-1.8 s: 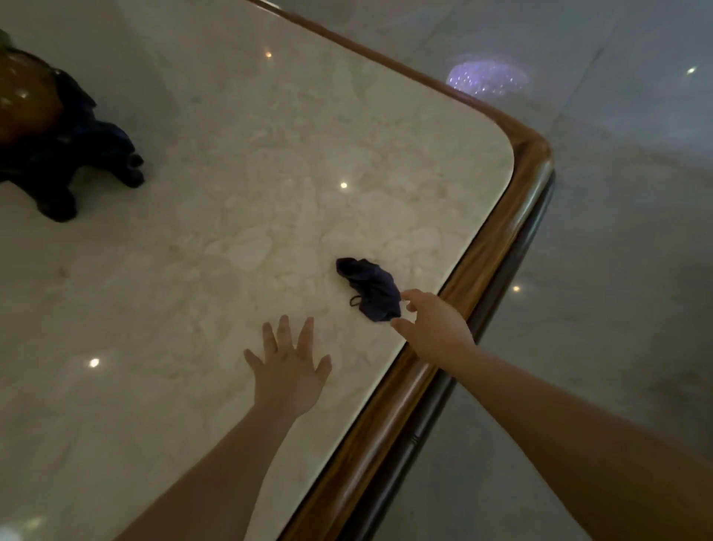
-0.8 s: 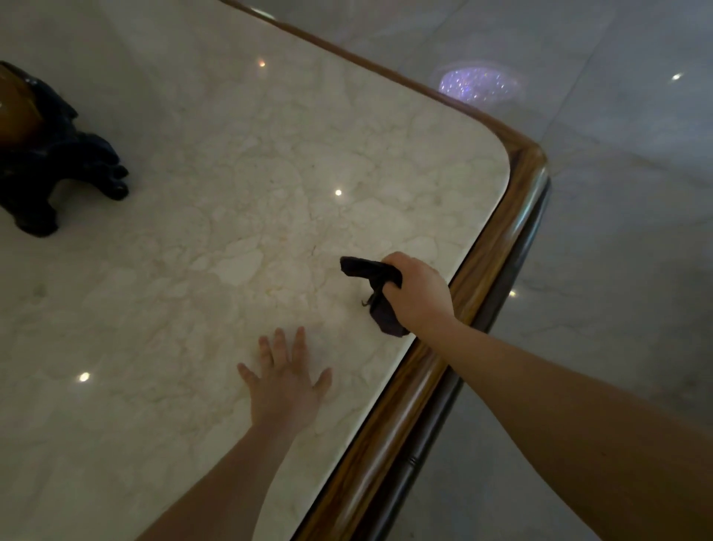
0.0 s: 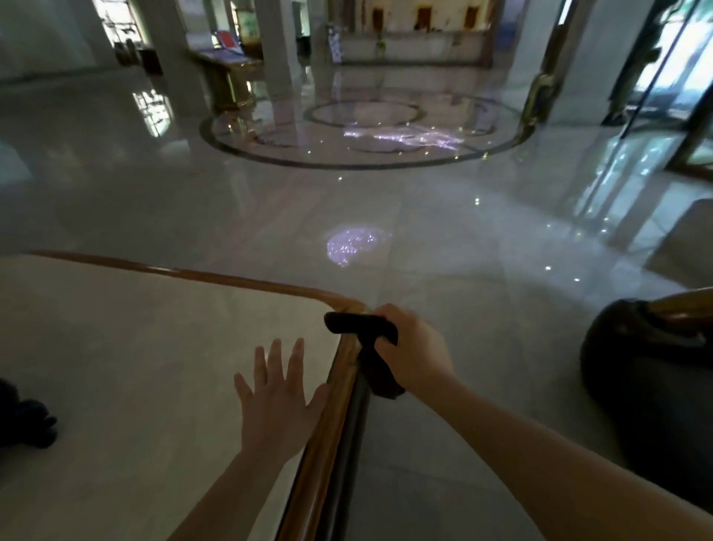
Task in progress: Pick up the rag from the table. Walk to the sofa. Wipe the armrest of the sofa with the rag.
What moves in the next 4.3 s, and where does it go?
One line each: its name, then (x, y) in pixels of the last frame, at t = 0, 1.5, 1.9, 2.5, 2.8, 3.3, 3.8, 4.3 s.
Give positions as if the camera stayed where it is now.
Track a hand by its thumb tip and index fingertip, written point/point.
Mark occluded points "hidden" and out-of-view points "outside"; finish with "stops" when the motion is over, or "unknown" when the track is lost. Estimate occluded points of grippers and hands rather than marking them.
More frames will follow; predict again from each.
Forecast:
dark navy rag: (372, 348) outside hidden hidden hidden hidden hidden hidden
left hand: (322, 379)/(296, 339) outside outside unknown
right hand: (382, 340)/(369, 323) outside unknown

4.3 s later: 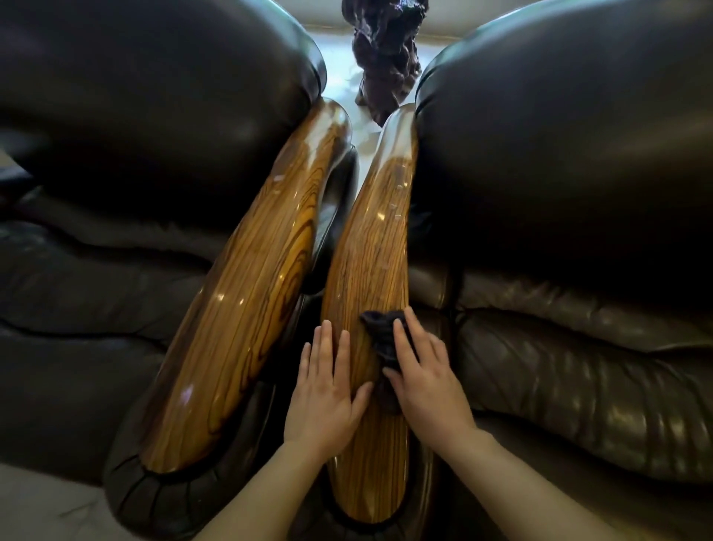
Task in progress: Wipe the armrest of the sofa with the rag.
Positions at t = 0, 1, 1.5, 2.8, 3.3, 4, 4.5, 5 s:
dark navy rag: (385, 348) (372, 278) (353, 271) (355, 298) (366, 268) (392, 236) (384, 216) (419, 178)
left hand: (369, 380)/(340, 331) (370, 384)/(340, 333) (368, 385)/(341, 333) (297, 277)/(292, 235) (298, 261)/(291, 231) (299, 236)/(290, 202) stops
right hand: (387, 370)/(399, 319) (377, 288)/(386, 251) (359, 272)/(359, 240) (356, 325)/(370, 283) (373, 280)/(379, 246) (399, 245)/(409, 217) (387, 222)/(399, 197) (426, 168)/(429, 157)

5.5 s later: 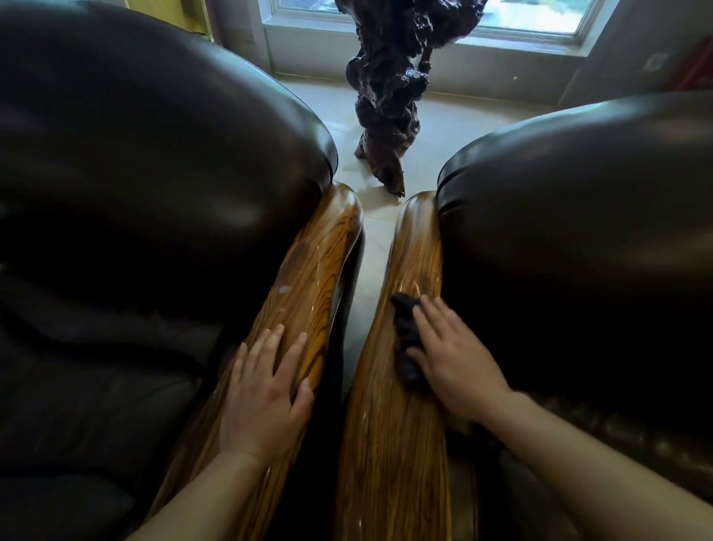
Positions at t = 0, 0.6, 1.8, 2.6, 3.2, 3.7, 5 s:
dark navy rag: (408, 337) (355, 399) (410, 436) (345, 448) (357, 365) (256, 375) (292, 314)
left hand: (305, 380)/(300, 334) (306, 381)/(302, 335) (311, 409)/(308, 365) (285, 463)/(290, 411) (271, 457)/(271, 401) (237, 432)/(224, 374) (264, 411)/(261, 361)
right hand: (410, 346)/(419, 307) (365, 429)/(353, 391) (391, 465)/(424, 406) (340, 473)/(349, 413) (363, 376)/(366, 346) (253, 389)/(254, 354) (294, 308)/(298, 295)

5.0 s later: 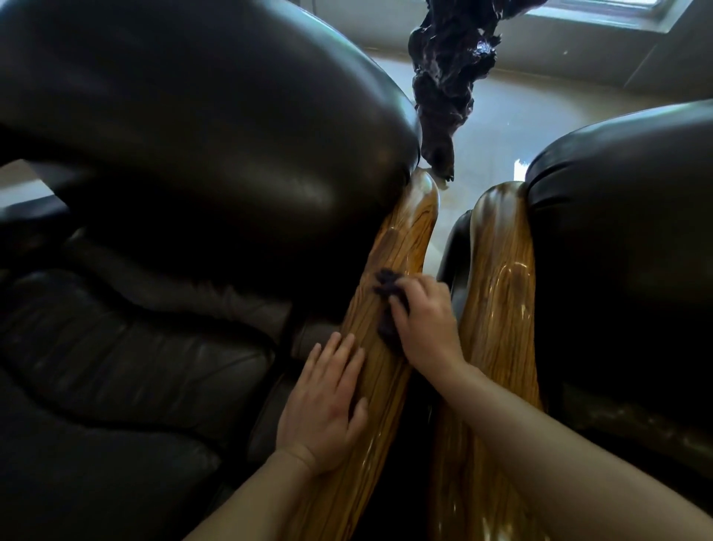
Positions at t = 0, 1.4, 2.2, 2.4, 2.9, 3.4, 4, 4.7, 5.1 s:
dark navy rag: (391, 305) (390, 271) (396, 277) (394, 333) (339, 406) (308, 442) (291, 488) (300, 490) (319, 460)
left hand: (365, 396)/(359, 348) (366, 399)/(362, 352) (364, 396)/(368, 354) (363, 394)/(362, 355) (316, 484)/(306, 418) (298, 510)/(294, 443) outside/(277, 527) outside/(277, 511) outside/(276, 511)
right hand: (396, 299)/(396, 285) (369, 284)/(403, 248) (378, 284)/(419, 249) (370, 347)/(411, 303) (334, 431)/(334, 378) (304, 479)/(308, 417) (295, 522)/(292, 468) (313, 534)/(304, 476) (333, 494)/(322, 441)

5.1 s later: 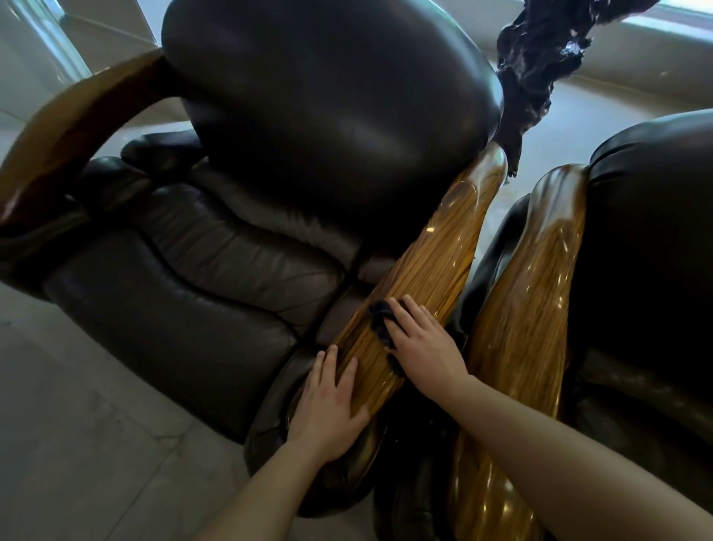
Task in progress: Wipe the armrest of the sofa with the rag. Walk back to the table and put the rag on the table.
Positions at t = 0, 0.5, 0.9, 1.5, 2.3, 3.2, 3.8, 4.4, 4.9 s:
dark navy rag: (385, 329) (389, 334) (351, 320) (114, 282) outside hidden hidden hidden hidden
left hand: (369, 401)/(351, 353) (357, 375)/(339, 348) (278, 363)/(265, 320) outside unknown
right hand: (392, 353)/(389, 317) (385, 339)/(382, 308) (339, 325)/(341, 288) (96, 306)/(110, 228) outside unknown

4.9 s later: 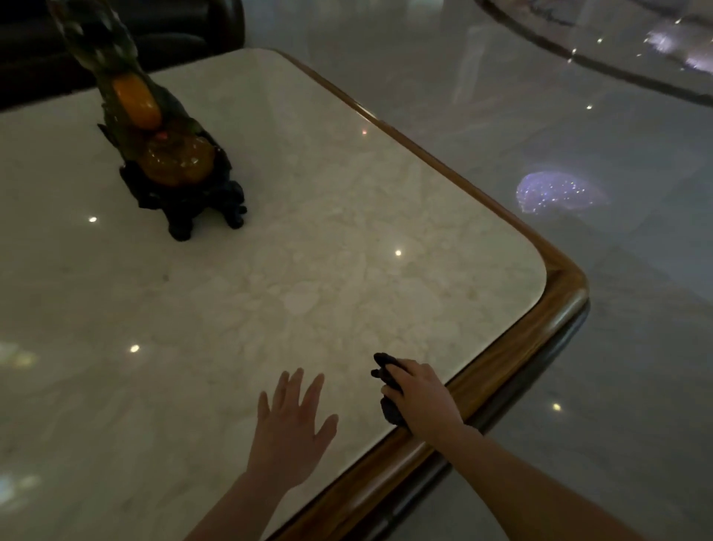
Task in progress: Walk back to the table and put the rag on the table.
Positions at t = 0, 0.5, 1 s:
dark navy rag: (390, 387) (376, 371) (381, 374)
left hand: (334, 412)/(318, 373) (350, 416)/(330, 380) (348, 402)/(328, 366)
right hand: (386, 383)/(384, 368) (373, 372)/(379, 350) (383, 365)/(394, 340)

